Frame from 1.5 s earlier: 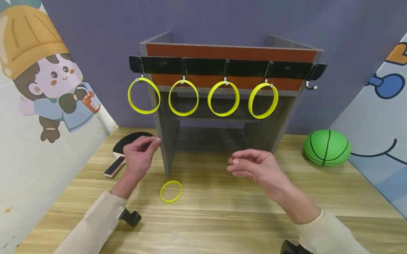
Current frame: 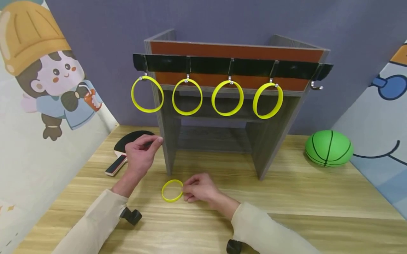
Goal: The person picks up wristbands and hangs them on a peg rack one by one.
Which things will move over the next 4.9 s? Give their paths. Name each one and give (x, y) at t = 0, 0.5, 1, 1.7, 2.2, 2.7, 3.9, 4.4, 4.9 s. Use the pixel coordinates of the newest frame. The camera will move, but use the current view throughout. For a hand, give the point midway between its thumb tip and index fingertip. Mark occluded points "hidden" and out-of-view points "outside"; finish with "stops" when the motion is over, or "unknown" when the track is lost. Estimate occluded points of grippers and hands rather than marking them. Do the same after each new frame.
yellow silicone wristband: (172, 190) (173, 191) (179, 196) (214, 195) (251, 177) (281, 154) (319, 102) (314, 97) (310, 102)
right hand: (183, 190) (184, 190) (190, 193) (226, 192) (265, 176) (297, 155) (337, 103) (331, 99) (323, 107)

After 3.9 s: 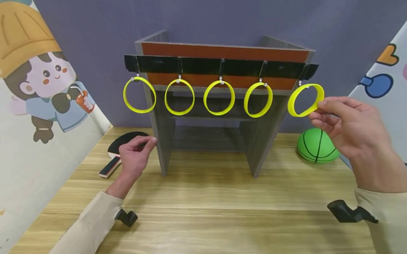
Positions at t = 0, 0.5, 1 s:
yellow silicone wristband: (306, 100) (301, 95) (297, 101)
right hand: (323, 102) (318, 97) (311, 105)

